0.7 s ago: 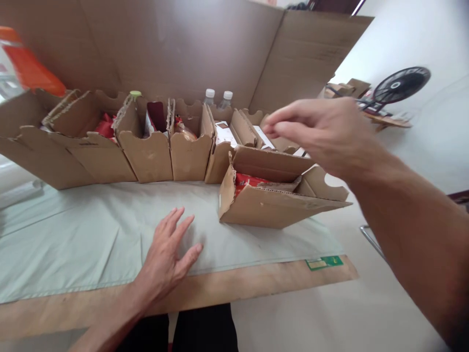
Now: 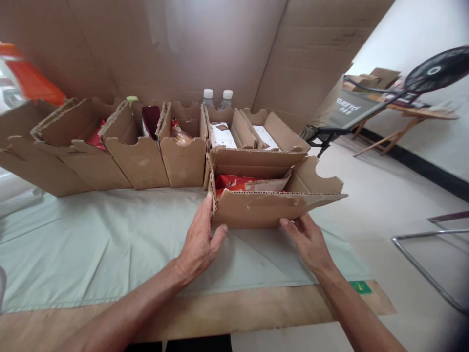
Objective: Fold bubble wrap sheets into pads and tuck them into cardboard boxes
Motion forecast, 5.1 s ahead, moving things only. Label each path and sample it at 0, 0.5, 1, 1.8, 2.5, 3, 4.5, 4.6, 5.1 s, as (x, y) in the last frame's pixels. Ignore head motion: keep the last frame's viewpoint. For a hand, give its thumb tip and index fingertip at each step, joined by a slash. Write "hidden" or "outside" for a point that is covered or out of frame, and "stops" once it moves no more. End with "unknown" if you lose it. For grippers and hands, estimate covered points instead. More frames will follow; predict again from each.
cardboard box with red snack packets: (267, 192) (266, 183) (261, 182) stops
bubble wrap sheet: hidden hidden outside (20, 235) (169, 261) (151, 258) (115, 263) (135, 270) (153, 258)
left hand: (223, 226)/(215, 193) (218, 222)/(214, 190) (57, 322)/(98, 278) (6, 288)/(21, 275) (151, 240)/(150, 209) (85, 254)/(74, 227) (78, 255)/(86, 259) (89, 275)/(103, 274) (136, 268)/(152, 255)
right hand: (281, 215)/(281, 206) (279, 214)/(281, 209) (166, 240)/(164, 237) (79, 212)/(94, 209) (205, 248)/(201, 248) (208, 237)/(201, 226) (208, 252)/(195, 255) (214, 265)/(198, 263) (157, 272)/(152, 250)

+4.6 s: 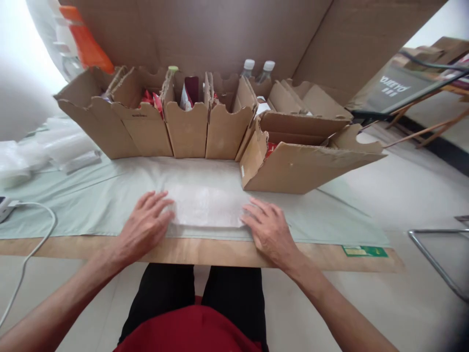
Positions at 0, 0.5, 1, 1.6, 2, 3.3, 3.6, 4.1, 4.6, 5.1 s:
bubble wrap sheet: (208, 208) (211, 208) (208, 210) (219, 220) (221, 226) (211, 212) (206, 206) (217, 224) (284, 232) (382, 136)
left hand: (161, 215)/(171, 216) (189, 218)/(199, 210) (169, 208)/(167, 198) (169, 200)/(166, 202) (196, 198)/(208, 184) (199, 223)/(203, 214) (198, 212)/(195, 200) (212, 222)/(219, 217) (269, 214)/(273, 195) (279, 178)/(296, 175)
right hand: (259, 219)/(243, 217) (206, 222)/(200, 206) (248, 206)/(244, 195) (248, 229)/(248, 209) (224, 259)/(219, 239) (225, 219)/(221, 211) (217, 220)/(211, 216) (227, 232)/(224, 222) (286, 230)/(280, 229) (432, 111)/(408, 121)

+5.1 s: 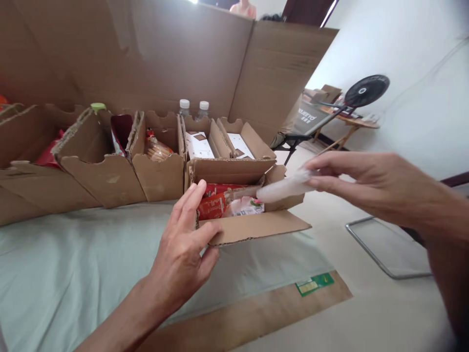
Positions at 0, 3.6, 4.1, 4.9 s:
cardboard box with red snack packets: (242, 203) (288, 311) (305, 213) (280, 167)
bubble wrap sheet: (284, 188) (276, 324) (276, 324) hidden
right hand: (307, 176)/(298, 176) (246, 351)/(249, 318) (290, 246)/(293, 231) (266, 192)/(268, 183)

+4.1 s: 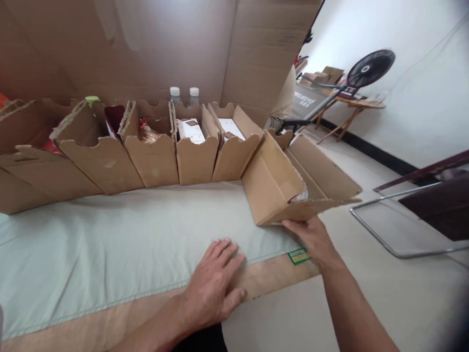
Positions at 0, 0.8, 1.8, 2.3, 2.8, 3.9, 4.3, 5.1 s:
cardboard box with red snack packets: (293, 184) (272, 145) (247, 144) stops
cardboard box with white carton: (234, 142) (234, 142) (244, 181) (297, 239) (149, 183) (138, 176) stops
left hand: (238, 289)/(245, 255) (238, 291)/(245, 269) (225, 321)/(238, 306) (226, 231)/(222, 195) (118, 220)/(103, 197) (83, 276)/(83, 249) (92, 276)/(90, 252) (78, 279)/(82, 254)
right hand: (282, 218)/(285, 206) (260, 172)/(262, 164) (269, 203)/(264, 200) (303, 299)/(318, 279) (188, 207)/(194, 194) (120, 241)/(116, 237) outside outside

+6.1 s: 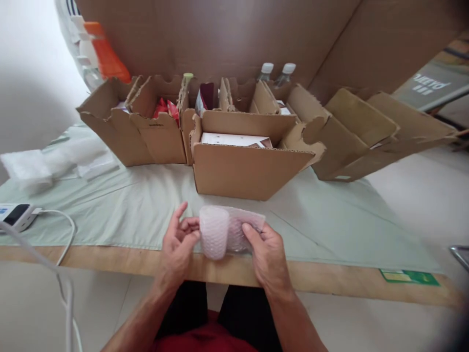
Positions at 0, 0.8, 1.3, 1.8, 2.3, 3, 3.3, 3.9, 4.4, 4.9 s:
bubble wrap sheet: (227, 231) (268, 236) (231, 231) (236, 232) (231, 231) (190, 232) (181, 242) (173, 209) (169, 216) (165, 220)
left hand: (199, 226)/(186, 203) (182, 223)/(185, 225) (176, 211)/(169, 194) (188, 225)/(191, 220) (168, 220)/(162, 211) (156, 169)/(153, 150) (144, 231)/(163, 214) (161, 229)/(158, 209) (165, 259)/(165, 239) (163, 249)/(161, 233)
right hand: (241, 222)/(235, 218) (326, 221)/(335, 214) (299, 226)/(302, 218) (198, 240)/(195, 223) (308, 230)/(302, 216) (218, 283)/(216, 250) (199, 304)/(193, 283) (200, 257)/(189, 239) (190, 245)/(180, 243) (184, 251)/(176, 245)

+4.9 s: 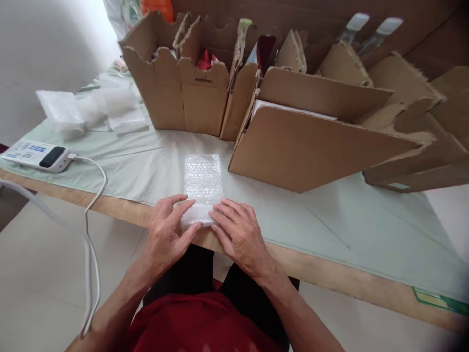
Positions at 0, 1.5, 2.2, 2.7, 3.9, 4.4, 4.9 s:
cardboard box with white carton: (322, 135) (322, 135) (322, 135) (322, 135) (343, 143) (327, 217) outside
bubble wrap sheet: (202, 191) (221, 230) (396, 132) (360, 133) (426, 146) stops
left hand: (196, 218)/(195, 203) (212, 225)/(197, 192) (236, 216)/(240, 205) (235, 218)/(241, 211) (264, 174)/(238, 148) (255, 203)/(240, 177) (328, 217)/(309, 181)
right hand: (216, 225)/(208, 218) (231, 246)/(236, 212) (458, 111)/(452, 122) (376, 118)/(373, 123) (366, 193)/(355, 193) (332, 285)/(449, 242) (448, 283)/outside

